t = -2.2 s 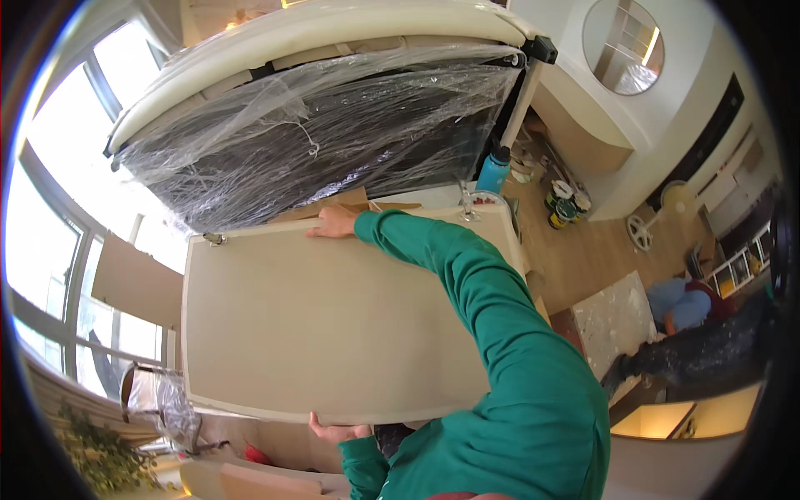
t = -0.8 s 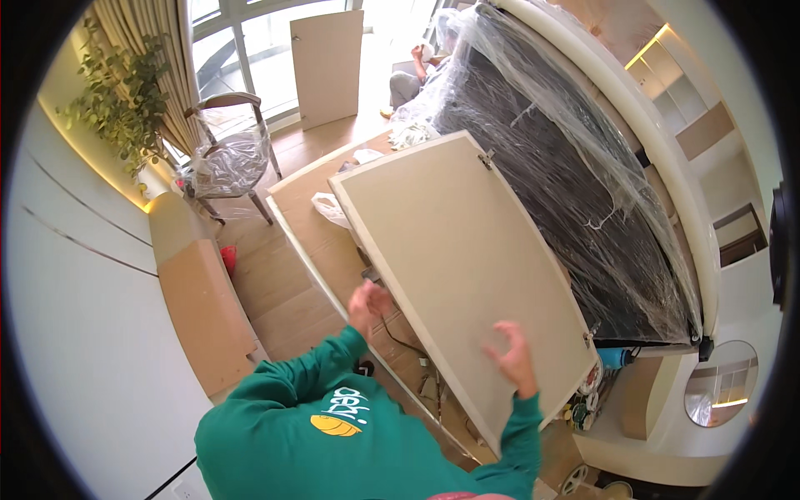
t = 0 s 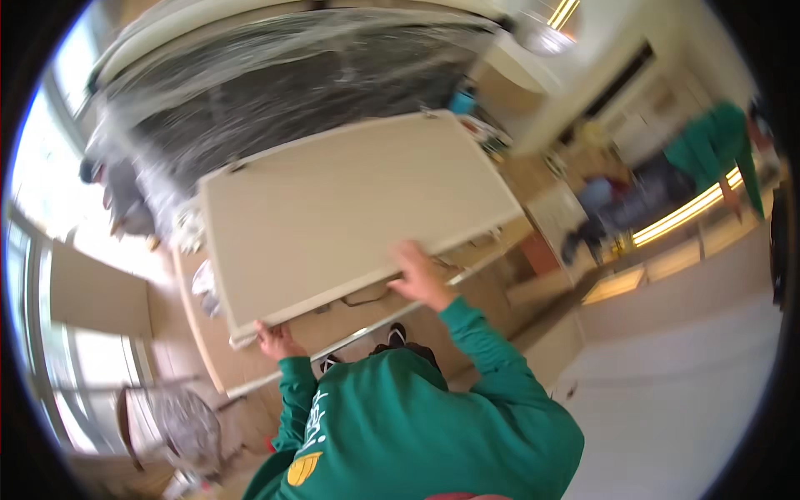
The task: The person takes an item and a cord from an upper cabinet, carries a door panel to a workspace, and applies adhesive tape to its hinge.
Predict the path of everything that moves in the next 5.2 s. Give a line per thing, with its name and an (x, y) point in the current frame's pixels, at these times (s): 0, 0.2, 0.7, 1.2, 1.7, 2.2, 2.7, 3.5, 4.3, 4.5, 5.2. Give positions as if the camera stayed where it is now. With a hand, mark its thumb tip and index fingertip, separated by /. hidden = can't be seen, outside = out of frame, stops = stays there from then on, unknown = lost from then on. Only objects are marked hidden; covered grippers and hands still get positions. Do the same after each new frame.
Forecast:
beige cabinet door panel with hinges: (350, 210) (364, 215) (368, 213) (402, 202) (388, 200) (380, 204) (368, 213) (375, 200) stops
left hand: (258, 319)/(262, 313) (256, 316)/(263, 310) (244, 322)/(249, 312) (268, 316)/(268, 308) (275, 316)/(277, 308) (281, 320)/(273, 315) (296, 304)/(301, 295) (429, 296)/(429, 301) (416, 278)/(420, 283) (412, 271)/(422, 272) (332, 317)/(333, 316)
right hand: (404, 286)/(400, 256) (370, 317)/(370, 282) (501, 254)/(509, 228) (521, 239)/(528, 220) (497, 208)/(505, 193) (492, 194)/(498, 180) (515, 261)/(518, 256) (509, 309)/(506, 304) (529, 307)/(525, 304) (526, 313)/(522, 310) (519, 314)/(516, 311)

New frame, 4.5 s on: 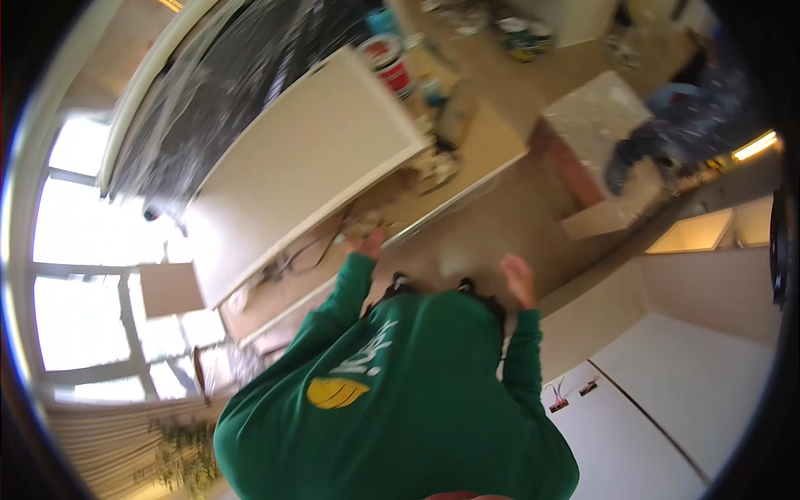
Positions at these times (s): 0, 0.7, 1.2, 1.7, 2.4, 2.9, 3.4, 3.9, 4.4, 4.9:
small flat gray scraper blade: hidden hidden (290, 268) (283, 278) (441, 265) (504, 245) (512, 173) (448, 118) (423, 131) hidden
left hand: (356, 228)/(374, 224) (307, 279)/(309, 277) (300, 268)/(283, 265) (282, 278)/(274, 272) (419, 278)/(425, 269) (488, 231)/(487, 230) (499, 157)/(488, 160) (410, 183)/(423, 183) (401, 159)/(408, 159) (397, 164)/(400, 165)
right hand: (506, 263)/(510, 256) (493, 266)/(497, 259) (420, 308)/(432, 299) (411, 314)/(424, 305) (448, 271)/(457, 255) (540, 222)/(513, 216) (518, 178)/(501, 158) (461, 123)/(441, 115) (435, 136)/(416, 133) (433, 131)/(409, 132)

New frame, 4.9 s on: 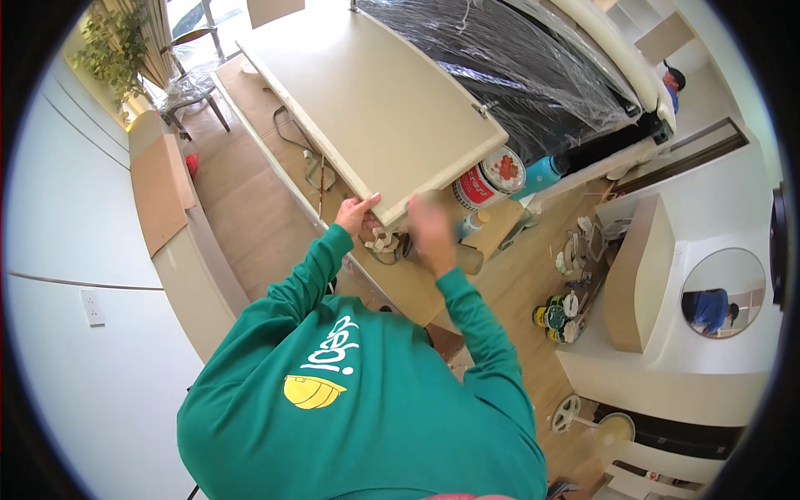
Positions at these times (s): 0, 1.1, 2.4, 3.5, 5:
small flat gray scraper blade: hidden (428, 200) (408, 223) (409, 222) (413, 278)
left hand: (377, 195)/(380, 198) (383, 195)/(385, 202) (385, 198)/(388, 204) (391, 193)/(395, 199) (403, 194)/(408, 187)
right hand: (416, 228)/(410, 203) (423, 225)/(413, 199) (420, 233)/(404, 209) (414, 240)/(402, 216) (419, 275)/(421, 266)

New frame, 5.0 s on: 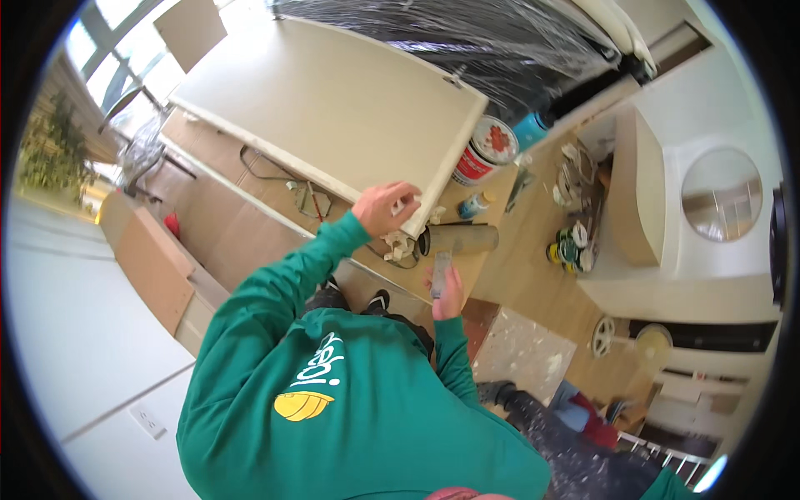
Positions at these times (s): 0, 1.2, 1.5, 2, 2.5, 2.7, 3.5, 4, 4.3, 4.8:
small flat gray scraper blade: (440, 275) (403, 240) (407, 235) hidden hidden hidden hidden hidden hidden (403, 276)
left hand: (414, 208)/(416, 199) (450, 220)/(446, 208) (450, 219)/(445, 209) (450, 216)/(444, 206) (450, 212)/(442, 201) (450, 214)/(442, 202) (450, 214)/(442, 204) (451, 212)/(444, 202) (453, 213)/(445, 200) (424, 241)/(426, 231)
right hand: (445, 271)/(443, 260) (397, 237)/(429, 248) (405, 239)/(434, 247) (401, 239)/(432, 245) (405, 235)/(433, 238) (405, 236)/(433, 238) (409, 237)/(439, 244) (404, 235)/(435, 245) (406, 258)/(430, 264) (396, 278)/(416, 271)

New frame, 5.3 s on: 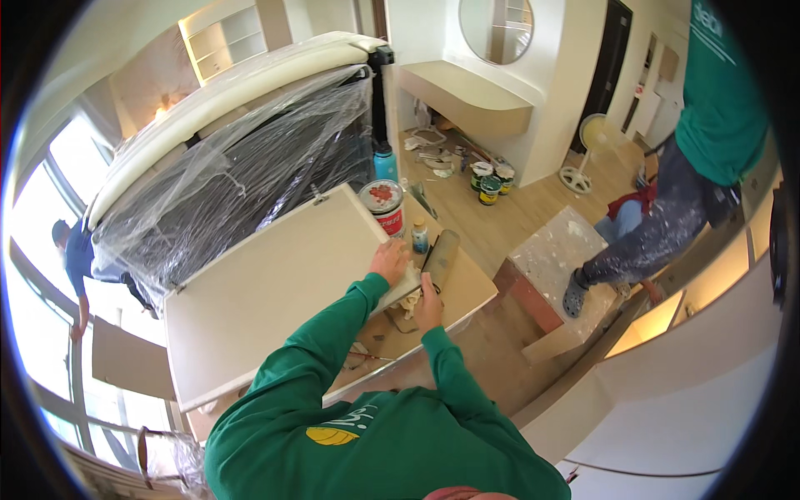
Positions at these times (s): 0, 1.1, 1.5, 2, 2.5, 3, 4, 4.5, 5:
small flat gray scraper blade: (421, 282) (369, 222) (352, 203) (346, 192) (344, 190) (359, 213) (463, 270) (432, 262) (390, 288)
left hand: (406, 253)/(404, 246) (304, 242)/(293, 237) (304, 243)/(295, 237) (303, 242)/(296, 235) (302, 242)/(296, 236) (301, 243)/(296, 236) (455, 312)/(455, 284) (306, 201)/(295, 199) (324, 195)/(316, 200)
right hand: (427, 297)/(427, 275) (379, 233)/(369, 220) (361, 210)/(352, 198) (352, 197)/(345, 189) (352, 197)/(345, 188) (373, 220)/(361, 209) (475, 275)/(462, 266) (444, 262)/(436, 254) (385, 295)/(388, 279)

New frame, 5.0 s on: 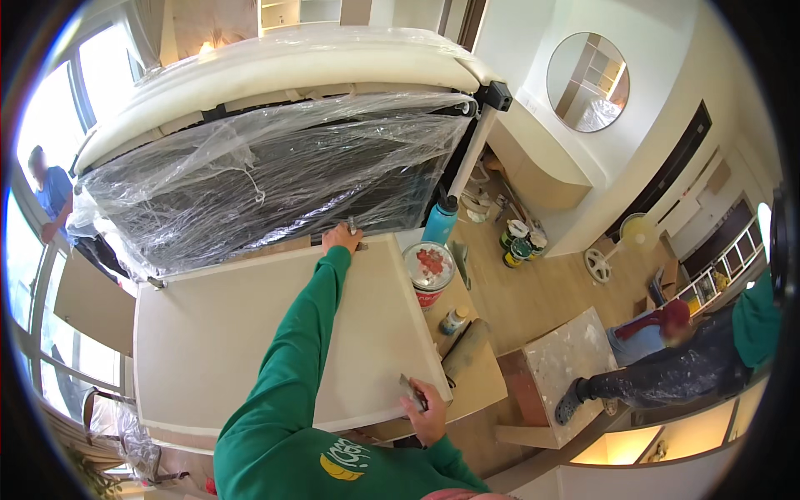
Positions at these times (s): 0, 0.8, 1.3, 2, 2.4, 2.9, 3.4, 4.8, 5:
small flat gray scraper blade: (412, 392) (410, 384) (413, 379) (354, 376) (216, 387) (168, 390) (182, 419) (139, 416) (140, 417)
left hand: (360, 231)/(348, 231) (366, 237)/(351, 231) (327, 315)/(314, 295) outside/(212, 499) (174, 474)/(174, 471) (146, 397)/(155, 395) (158, 345)/(164, 355) (135, 415)/(147, 410) (131, 415)/(143, 413)
right hand: (405, 399)/(413, 382) (408, 389)/(413, 375) (410, 386)/(409, 371) (349, 368)/(347, 354) (213, 383)/(212, 376) (169, 394)/(169, 386) (179, 414)/(183, 405) (138, 418)/(137, 410) (143, 418)/(142, 408)

